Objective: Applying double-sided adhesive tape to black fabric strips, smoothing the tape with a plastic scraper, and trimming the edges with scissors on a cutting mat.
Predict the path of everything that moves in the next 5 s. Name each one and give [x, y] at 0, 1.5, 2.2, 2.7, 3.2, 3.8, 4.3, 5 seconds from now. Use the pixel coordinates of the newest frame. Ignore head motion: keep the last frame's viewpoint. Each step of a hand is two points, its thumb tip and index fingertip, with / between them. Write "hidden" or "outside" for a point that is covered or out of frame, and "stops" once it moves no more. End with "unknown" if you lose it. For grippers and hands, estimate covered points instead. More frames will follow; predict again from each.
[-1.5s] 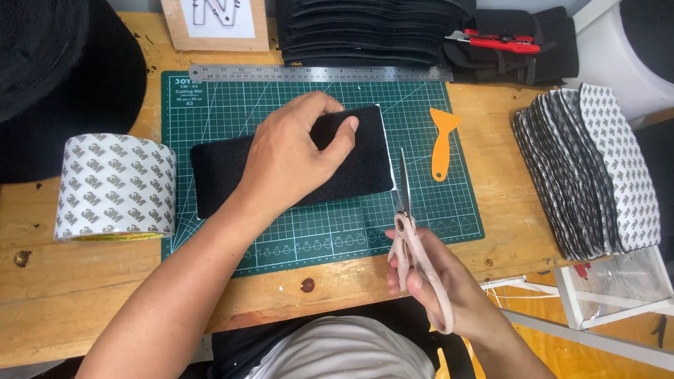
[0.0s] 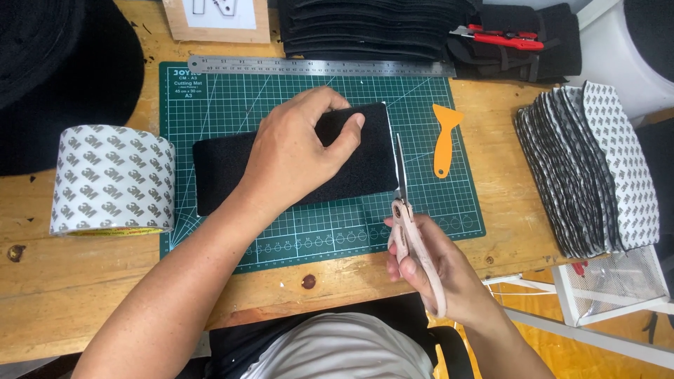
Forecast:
black fabric strip with tape backing: [297, 161] [297, 165] [298, 165] [299, 167] [297, 168] [295, 173] [303, 184] [301, 185]
left hand: [359, 119]/[347, 113] [362, 122]/[350, 118] [363, 124]/[352, 117] [365, 128]/[350, 121] [364, 127]/[348, 123] [373, 149]/[358, 138] [379, 157]/[361, 147] [379, 157]/[359, 149]

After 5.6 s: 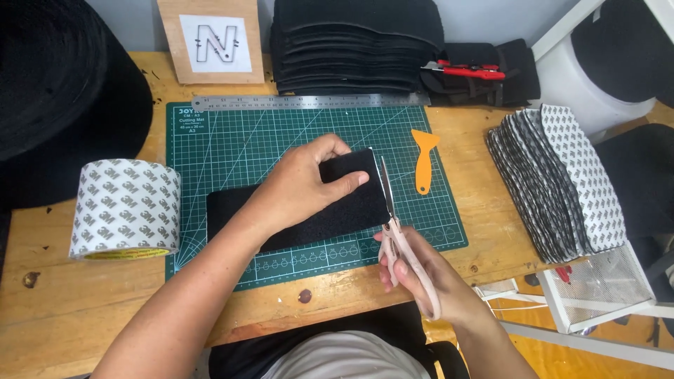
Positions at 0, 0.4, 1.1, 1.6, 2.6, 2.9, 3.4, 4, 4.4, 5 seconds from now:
black fabric strip with tape backing: [298, 203] [297, 204] [300, 208] [298, 206] [300, 207] [294, 223] [296, 224] stops
left hand: [364, 178]/[349, 170] [365, 179]/[352, 171] [369, 186]/[355, 177] [368, 183]/[352, 175] [368, 184]/[353, 178] [361, 194]/[341, 193] [363, 194]/[345, 193] [363, 193]/[346, 191] [367, 199]/[349, 200] [367, 198]/[350, 198]
right hand: [395, 264]/[374, 240] [390, 259]/[375, 242] [396, 266]/[375, 241] [391, 260]/[375, 243] [390, 260]/[376, 243] [388, 274]/[376, 254] [391, 276]/[382, 264] [389, 271]/[378, 257] [390, 274]/[384, 258] [387, 270]/[386, 264]

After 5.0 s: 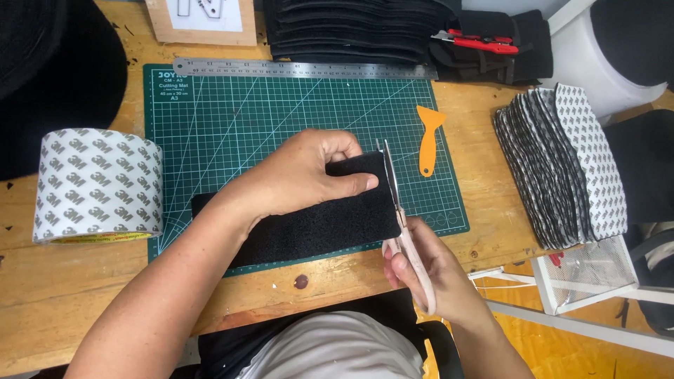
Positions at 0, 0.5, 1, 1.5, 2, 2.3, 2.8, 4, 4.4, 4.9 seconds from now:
black fabric strip with tape backing: [295, 214] [296, 215] [296, 221] [296, 216] [278, 205] stops
scissors with pale pink handles: [402, 223] [401, 219] [400, 214] [427, 204] [450, 185] [433, 178] [396, 166] [464, 133] [461, 133] [456, 131]
left hand: [374, 182]/[355, 181] [374, 185]/[357, 184] [377, 194]/[358, 192] [368, 184]/[361, 182] [357, 169]/[353, 148] [379, 174]/[370, 126] [379, 174]/[372, 161] [393, 204]/[365, 217] [390, 270]/[371, 281] [406, 249]/[387, 249]
right hand: [393, 259]/[390, 252] [388, 254]/[388, 251] [389, 250]/[387, 242] [417, 234]/[403, 219] [433, 216]/[469, 184] [431, 199]/[462, 163] [412, 178]/[421, 140] [437, 153]/[484, 122] [434, 154]/[483, 122] [430, 155]/[475, 121]

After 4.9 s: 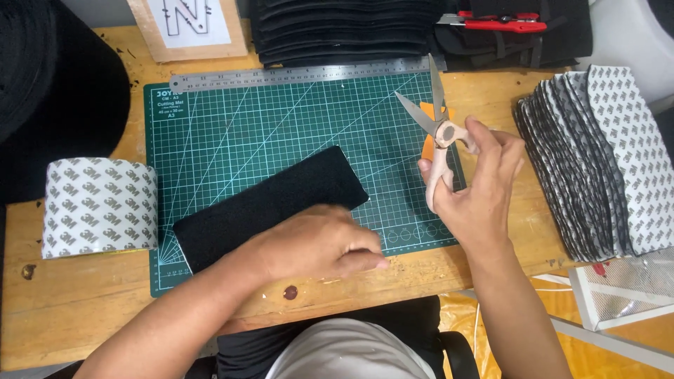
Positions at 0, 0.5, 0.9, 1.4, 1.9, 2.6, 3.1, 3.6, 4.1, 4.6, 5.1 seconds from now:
black fabric strip with tape backing: [271, 212] [275, 209] [293, 209] [297, 213] [295, 218] [293, 220] [291, 217] [287, 217] [283, 223] stops
scissors with pale pink handles: [448, 135] [440, 141] [410, 195] [399, 203] [395, 208] [392, 204] [389, 201] [399, 201] [400, 212] stops
left hand: [386, 267]/[369, 265] [342, 188]/[327, 157] [346, 176]/[335, 163] [346, 179]/[336, 165] [345, 183]/[336, 167] [346, 181]/[337, 168] [346, 183]/[335, 169] [348, 180]/[346, 178] [355, 196]/[350, 195] stops
right hand: [420, 161]/[469, 122] [417, 168]/[449, 131] [404, 246]/[395, 201] [397, 251]/[387, 212] [391, 248]/[376, 209] [385, 245]/[378, 210] [383, 244]/[379, 225] [402, 250]/[391, 222] [411, 261]/[395, 229] [408, 260]/[397, 232] [409, 262]/[398, 235]

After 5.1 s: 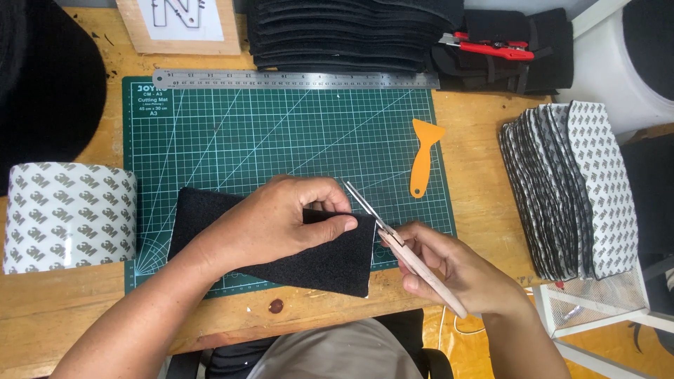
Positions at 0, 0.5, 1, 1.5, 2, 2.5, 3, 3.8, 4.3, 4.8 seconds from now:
black fabric strip with tape backing: [273, 242] [275, 238] [275, 236] [299, 227] [313, 227] [314, 226] [315, 227] [317, 226] [319, 180] [299, 164]
scissors with pale pink handles: [392, 238] [394, 232] [404, 225] [413, 209] [409, 200] [406, 198] [405, 197] [407, 188] [427, 179] [449, 171]
left hand: [353, 225]/[346, 222] [351, 219]/[346, 215] [352, 220]/[345, 215] [318, 153]/[309, 160] [319, 154]/[309, 155] [320, 153]/[310, 155] [321, 154]/[311, 156] [320, 153]/[310, 155] [278, 122]/[268, 116] [331, 245]/[358, 207]
right hand: [400, 285]/[390, 256] [397, 277]/[386, 248] [410, 271]/[389, 236] [408, 250]/[393, 213] [403, 242]/[387, 207] [396, 241]/[386, 203] [395, 238]/[385, 204] [400, 223]/[385, 204] [407, 210]/[397, 182] [429, 198]/[423, 175]

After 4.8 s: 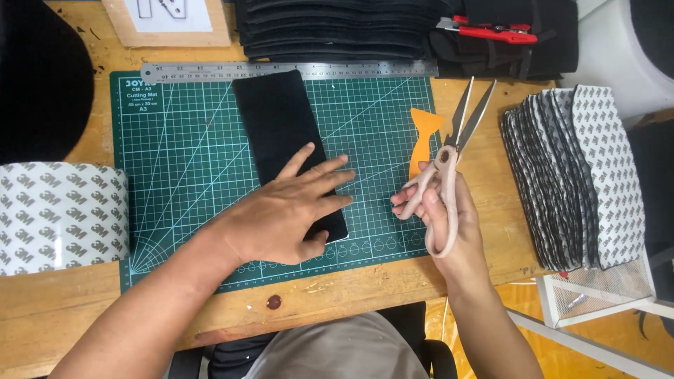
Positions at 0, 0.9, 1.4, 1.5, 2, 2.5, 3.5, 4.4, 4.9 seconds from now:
black fabric strip with tape backing: [291, 158] [243, 210] [243, 209] [244, 208] [244, 208] [243, 206] [286, 222] [287, 222] [293, 223]
scissors with pale pink handles: [447, 161] [384, 214] [377, 215] [375, 214] [374, 213] [373, 213] [392, 200] [387, 198] [387, 194]
left hand: [327, 241]/[353, 200] [335, 190]/[332, 178] [338, 195]/[334, 187] [339, 194]/[333, 188] [338, 193]/[332, 189] [338, 195]/[336, 188] [300, 137]/[293, 141] stops
right hand: [426, 190]/[420, 166] [382, 261]/[375, 230] [376, 263]/[369, 232] [376, 262]/[370, 234] [374, 260]/[370, 234] [375, 260]/[367, 234] [385, 243]/[376, 204] [382, 242]/[376, 214] [380, 239]/[371, 209]

